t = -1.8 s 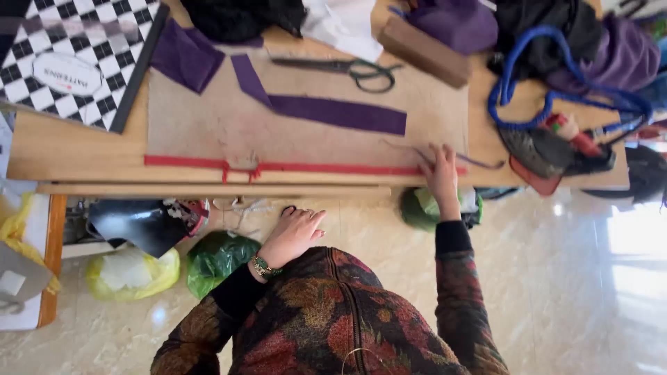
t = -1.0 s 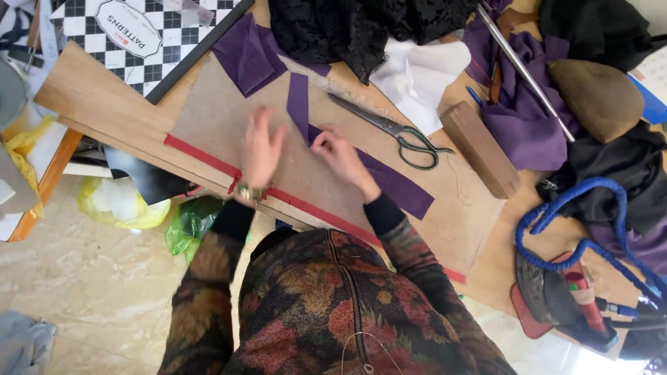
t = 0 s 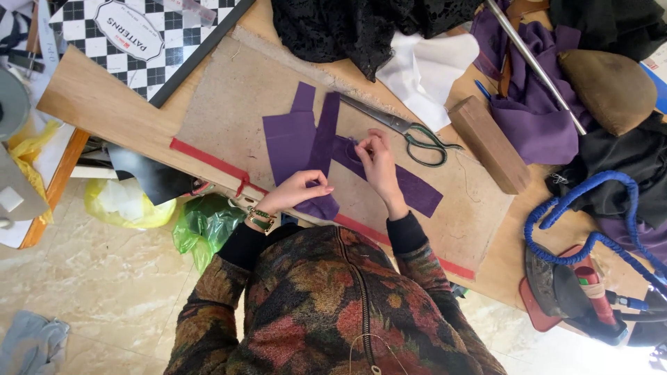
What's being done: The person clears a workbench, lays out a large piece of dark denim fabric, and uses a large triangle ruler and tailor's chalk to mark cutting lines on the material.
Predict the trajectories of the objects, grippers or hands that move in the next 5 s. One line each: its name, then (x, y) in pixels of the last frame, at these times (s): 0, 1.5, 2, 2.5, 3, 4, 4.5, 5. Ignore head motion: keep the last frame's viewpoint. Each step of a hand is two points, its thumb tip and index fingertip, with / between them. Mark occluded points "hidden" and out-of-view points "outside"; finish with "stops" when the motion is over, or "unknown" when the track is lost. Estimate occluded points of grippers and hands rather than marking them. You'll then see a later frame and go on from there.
thin purple fabric scrap: (354, 146) (348, 151) (180, 200) (133, 194) hidden hidden hidden hidden
folded purple fabric piece: (298, 154) (292, 140) (292, 140) (292, 140) (292, 140) (405, 182) hidden hidden
long purple fabric strip: (352, 158) (352, 158) (352, 158) (352, 158) (350, 165) (413, 159) hidden hidden
blue pen: (483, 91) (483, 91) (483, 91) (483, 91) (483, 91) (483, 91) (483, 91) (500, 62)
left hand: (331, 192)/(326, 193) (306, 156)/(313, 164) (194, 193)/(199, 190) (147, 182)/(151, 184) (209, 158)/(194, 147) (371, 180)/(372, 164) (354, 165)/(347, 135) (354, 165)/(347, 137)
right hand: (357, 147)/(362, 149) (413, 136)/(421, 135) (306, 164)/(299, 154) (294, 172)/(287, 165) (350, 179)/(358, 149) (413, 177)/(425, 157) (529, 55)/(532, 73) (501, 73)/(506, 69)

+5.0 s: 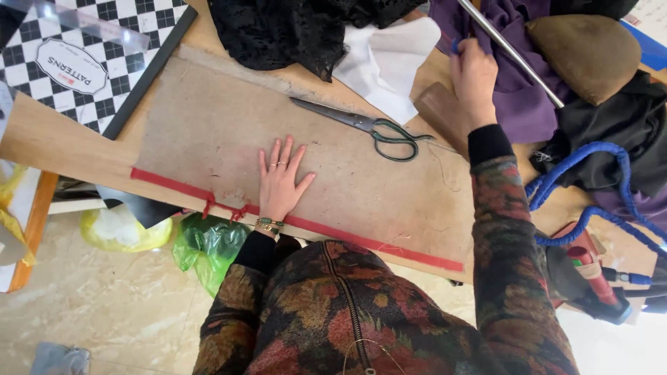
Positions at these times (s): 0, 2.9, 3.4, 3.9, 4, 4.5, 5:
green-handled tailor's scissors: (365, 123) (365, 123) (365, 123) (365, 123) (361, 124) (354, 104) (389, 55)
white fabric piece: (388, 63) (388, 63) (388, 63) (388, 63) (388, 63) (388, 63) (393, 33)
left hand: (315, 173)/(304, 146) (461, 206)/(458, 192) (461, 206)/(461, 192) (346, 223)/(349, 199) (314, 214)/(308, 186) (272, 196)/(253, 171) (267, 197)/(250, 173)
right hand: (458, 57)/(462, 52) outside (587, 114)/(596, 80) (398, 170)/(394, 144) (378, 159)/(376, 133) (351, 112)/(352, 94) (362, 59)/(358, 39)

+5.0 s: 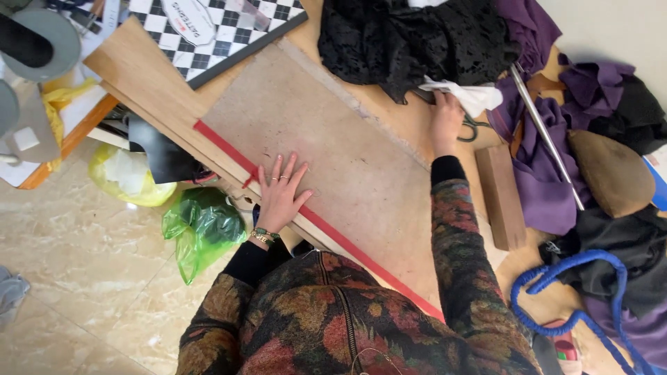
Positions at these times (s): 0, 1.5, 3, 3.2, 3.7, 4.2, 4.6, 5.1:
green-handled tailor's scissors: (454, 112) (439, 104) stops
argyle Patterns notebook: (217, 29) (234, 11) outside outside outside stops
long clear plastic ruler: (248, 11) outside outside (443, 3) (442, 33) (439, 96) stops
wooden block: (501, 197) (501, 197) (501, 197) (501, 197) (501, 197) (501, 197) (498, 181) (513, 170)
left hand: (311, 191)/(306, 164) (192, 36)/(193, 25) outside outside outside (299, 160)/(325, 134) (330, 202)/(348, 177) (353, 211)/(370, 183)
right hand: (430, 107)/(435, 90) (357, 20)/(349, 12) (440, 116)/(442, 117) (444, 124)/(442, 121) (448, 151)/(449, 145) (443, 214)/(451, 212) (479, 207)/(513, 205) (498, 188)/(524, 180)

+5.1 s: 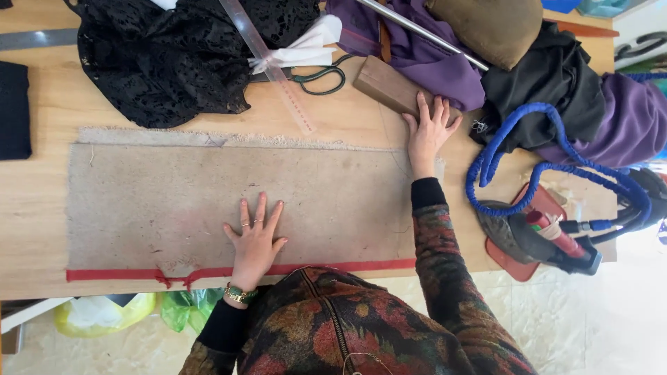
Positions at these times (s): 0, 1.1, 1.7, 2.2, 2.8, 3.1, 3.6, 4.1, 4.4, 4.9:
beige canvas mat with red stripes: (250, 204) (255, 206) (300, 232) (253, 213) (242, 217) (236, 222) (197, 237) (85, 284) (91, 319) (127, 366)
wooden drawer: hidden hidden hidden hidden hidden hidden hidden outside outside (115, 362)
left hand: (285, 241)/(282, 204) (280, 254)/(277, 224) (174, 279)/(160, 248) (149, 247)/(135, 226) (163, 228)/(153, 217) (177, 252)/(182, 238) (158, 277)/(157, 261) (41, 347)/(63, 331) outside/(79, 371) outside
right hand: (404, 116)/(420, 94) (408, 232)/(443, 216) (484, 268)/(493, 269) (201, 240)/(201, 226) (297, 249)/(334, 230) (255, 265)/(284, 236) (174, 368)/(164, 342) (262, 302)/(254, 290) (273, 308)/(265, 294) (196, 298)/(179, 279)

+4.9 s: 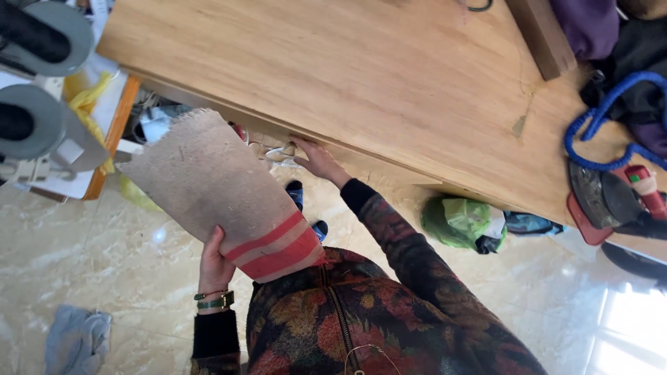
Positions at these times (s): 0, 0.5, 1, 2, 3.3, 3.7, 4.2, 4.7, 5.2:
beige canvas mat with red stripes: (221, 194) (214, 202) (288, 180) (344, 172) hidden hidden hidden hidden hidden
wooden drawer: (279, 131) (269, 146) (260, 174) (273, 178) hidden hidden hidden hidden hidden
left hand: (214, 221)/(225, 213) (207, 228)/(218, 218) (293, 200)/(309, 199) (352, 181)/(340, 191) (365, 96)/(360, 69) (378, 63)/(363, 39) (374, 64)/(361, 39) (374, 66)/(357, 38) (308, 65)/(304, 41)
right hand: (294, 159)/(288, 135) (283, 176)/(277, 162) (332, 254)/(306, 244) (352, 252)/(361, 242) (428, 64)/(447, 43) outside (639, 3)/outside outside outside

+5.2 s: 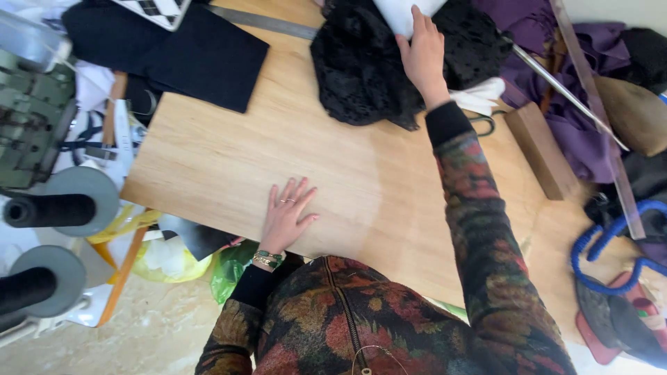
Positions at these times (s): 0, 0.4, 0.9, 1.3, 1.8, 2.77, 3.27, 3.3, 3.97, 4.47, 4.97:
open handwritten notebook: (406, 15) outside outside (252, 89) (208, 54) outside outside outside outside hidden hidden
black lace fabric: (391, 71) (391, 71) (391, 71) (391, 71) (391, 71) (388, 68) (335, 68) (320, 67) (308, 170) (457, 203) outside
left hand: (319, 213)/(316, 186) (262, 187)/(253, 165) (265, 164)/(253, 143) (267, 125)/(254, 128) (221, 95)/(225, 96) outside/(81, 23) (228, 82)/(214, 58) (244, 104)/(219, 63) (301, 147)/(296, 123) (421, 155)/(427, 152) (372, 156)/(357, 132)
right hand: (402, 34)/(416, 4) (388, 9)/outside (356, 57)/(361, 38) (273, 173)/(273, 155) (324, 187)/(332, 164) (374, 132)/(401, 93) (339, 93)/(364, 70) (332, 108)/(354, 86) (323, 181)/(359, 149) (553, 195)/(571, 175) outside

